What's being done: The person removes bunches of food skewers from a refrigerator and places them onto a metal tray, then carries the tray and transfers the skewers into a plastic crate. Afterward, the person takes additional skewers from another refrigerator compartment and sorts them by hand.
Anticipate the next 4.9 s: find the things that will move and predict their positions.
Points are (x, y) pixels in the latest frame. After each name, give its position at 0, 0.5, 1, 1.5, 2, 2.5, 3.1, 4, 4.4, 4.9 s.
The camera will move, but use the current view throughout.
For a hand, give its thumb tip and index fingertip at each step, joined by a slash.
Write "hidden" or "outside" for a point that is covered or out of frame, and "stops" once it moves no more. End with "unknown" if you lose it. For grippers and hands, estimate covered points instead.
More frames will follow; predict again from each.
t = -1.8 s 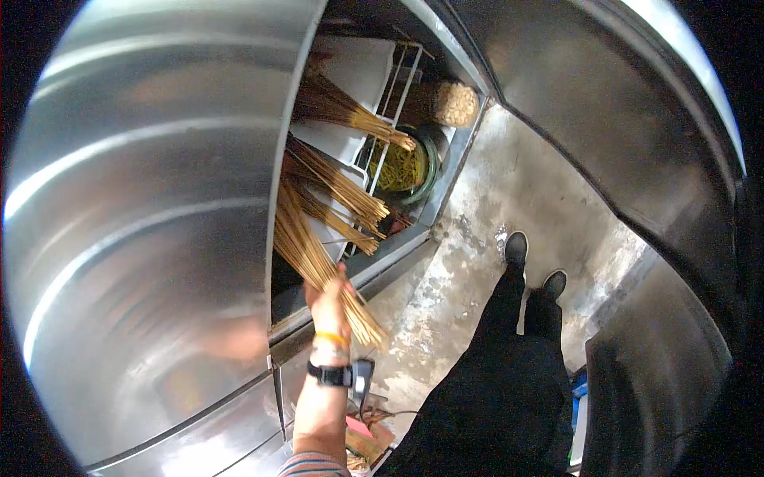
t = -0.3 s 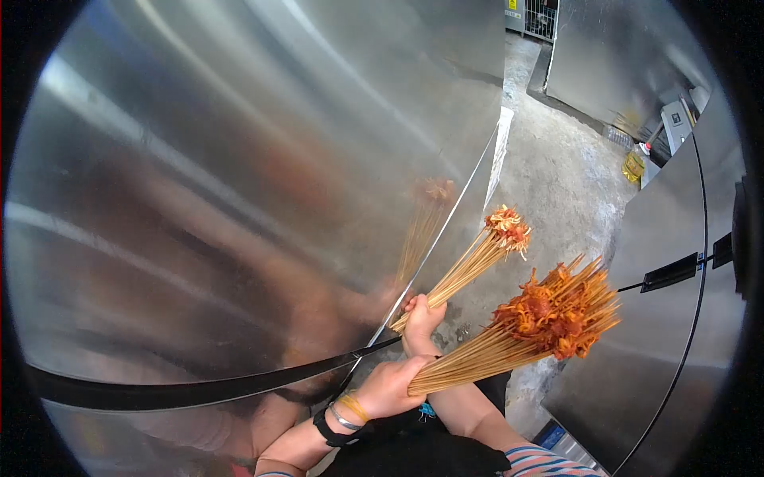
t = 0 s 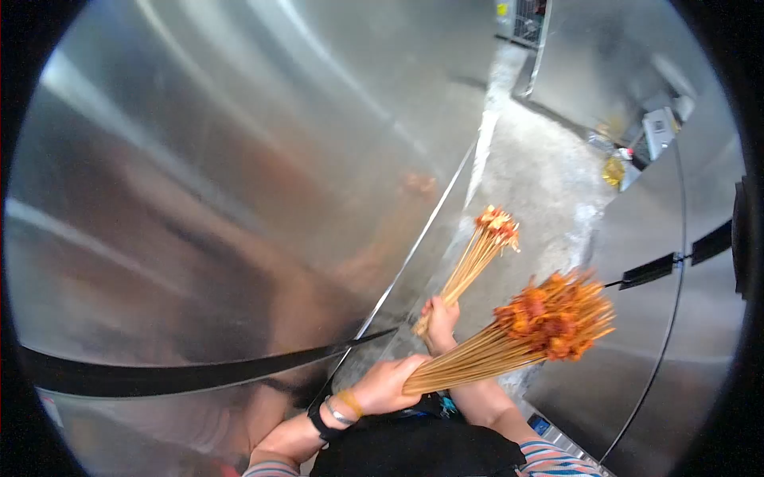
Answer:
large bunch of orange meat skewers: (507, 341) (535, 207) (551, 118) (513, 51) (434, 60) (410, 85) (385, 91) (364, 56) (364, 57) (350, 89)
small bunch of red and white skewers: (470, 265) (540, 266) (616, 148) (576, 60) (490, 30) (406, 49) (400, 84) (370, 27) stops
stainless steel refrigerator door: (418, 268) (393, 229) stops
left hand: (418, 387)/(427, 356) (478, 257)/(487, 229) (564, 149)/(564, 146) (540, 57)/(538, 60) (476, 49)/(468, 50) (455, 57)/(447, 59) (421, 55)/(413, 57) (396, 25)/(390, 31) (378, 28)/(368, 37) (364, 65)/(348, 69)
right hand: (433, 295)/(438, 294) (516, 290)/(519, 289) (601, 183)/(604, 182) (580, 85)/(581, 84) (515, 41)/(513, 40) (424, 62)/(422, 62) (429, 94)/(433, 99) (367, 25)/(362, 38) (380, 30)/(371, 34) (388, 32)/(380, 36)

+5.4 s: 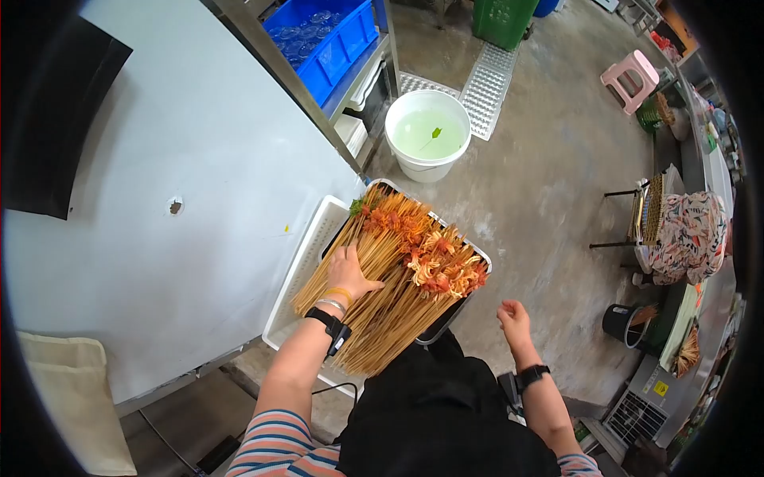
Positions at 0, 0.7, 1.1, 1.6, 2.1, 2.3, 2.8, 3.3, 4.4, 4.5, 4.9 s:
large bunch of orange meat skewers: (364, 250) (363, 252) (365, 249) (369, 254) (355, 269) (355, 269) (355, 269) (355, 269) hidden hidden hidden
stainless steel refrigerator door: hidden hidden hidden hidden hidden hidden hidden (168, 347) (171, 308) (172, 318) (183, 373)
left hand: (378, 281)/(353, 240) (373, 255)/(353, 233) (372, 250)/(350, 229) (359, 250)/(343, 235) (290, 354)/(281, 340) (293, 409)/(289, 398) outside (205, 432)/(205, 428) (126, 305)/(127, 292) (125, 318)/(130, 306) (132, 316)/(139, 313)
right hand: (501, 308)/(502, 301) (474, 306)/(473, 298) (475, 307)/(473, 299) (482, 313)/(479, 306) (497, 334)/(494, 329) (490, 352)/(488, 347) (376, 416)/(378, 417) (286, 400)/(290, 401) (144, 341)/(156, 343) (129, 336)/(139, 344) (150, 389)/(152, 399)

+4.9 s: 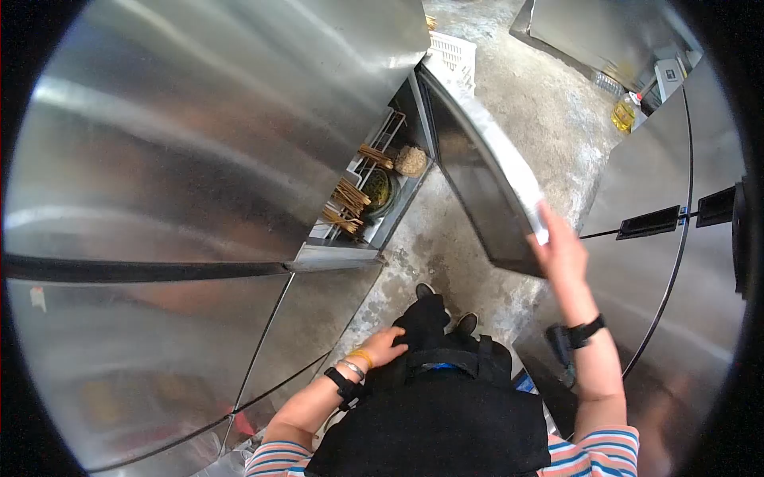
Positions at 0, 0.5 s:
stainless steel refrigerator door: (483, 179) (508, 154)
left hand: (405, 343)/(404, 329) (376, 348)/(378, 341)
right hand: (534, 239)/(543, 203) (506, 285)/(505, 269)

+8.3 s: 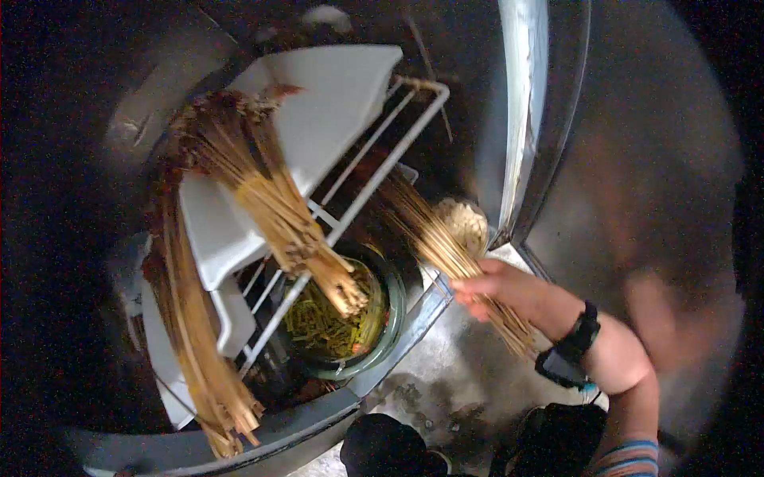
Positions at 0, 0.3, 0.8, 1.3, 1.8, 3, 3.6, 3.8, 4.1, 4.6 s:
bunch of red and yellow chunk skewers: (439, 244) (479, 296) outside hidden hidden hidden hidden hidden hidden hidden
left hand: outside/(125, 470) outside outside unknown
right hand: (461, 288)/(465, 291) (509, 360)/(503, 356) unknown

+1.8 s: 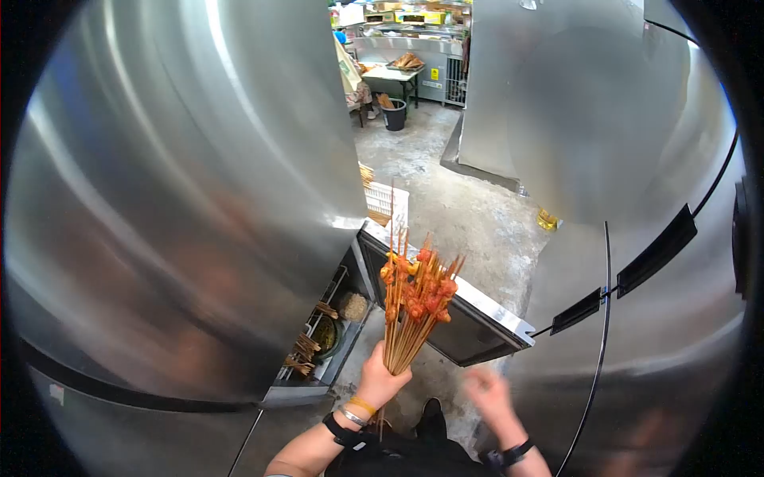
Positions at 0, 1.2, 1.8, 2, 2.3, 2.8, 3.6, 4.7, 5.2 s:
stainless steel refrigerator door: (460, 312) (354, 318) (331, 339) stops
bunch of red and yellow chunk skewers: (406, 328) (343, 434) (382, 409) (428, 429) (439, 431) (453, 428) (425, 399) (395, 423) (391, 410)
left hand: (409, 363)/(397, 344) (331, 455)/(321, 431) (382, 457)/(388, 440) (408, 474)/(421, 451) (413, 463)/(422, 429) (426, 457)/(421, 432) (427, 450)/(417, 427) (290, 324)/(316, 282) (287, 333)/(297, 322)
right hand: (469, 382)/(470, 369) (311, 400)/(300, 388) (458, 258)/(419, 227) (361, 286)/(356, 249) (437, 386)/(414, 325) (459, 420)/(466, 334) (403, 418)/(404, 400) (383, 466)/(372, 452) (379, 461)/(369, 445)

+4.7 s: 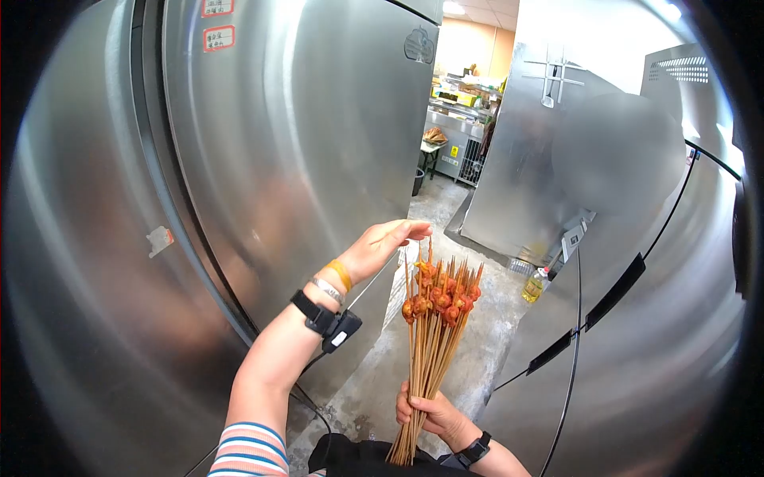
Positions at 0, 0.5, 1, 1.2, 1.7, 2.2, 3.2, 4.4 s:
bunch of red and yellow chunk skewers: (430, 352) (427, 342) (415, 337) (413, 335) (414, 337) (415, 339) (467, 298) (459, 167)
left hand: (413, 229)/(426, 216) (390, 250)/(394, 248) (386, 264)/(383, 260) (385, 265)/(382, 260) (373, 253)/(377, 240) (387, 241)/(387, 232) (429, 293)/(429, 292) (469, 170)/(467, 171)
right hand: (414, 394)/(402, 386) (411, 388)/(399, 381) (403, 379)/(393, 379) (401, 378)/(391, 377) (399, 378)/(390, 377) (400, 380)/(390, 377) (449, 327)/(446, 327) (467, 186)/(466, 191)

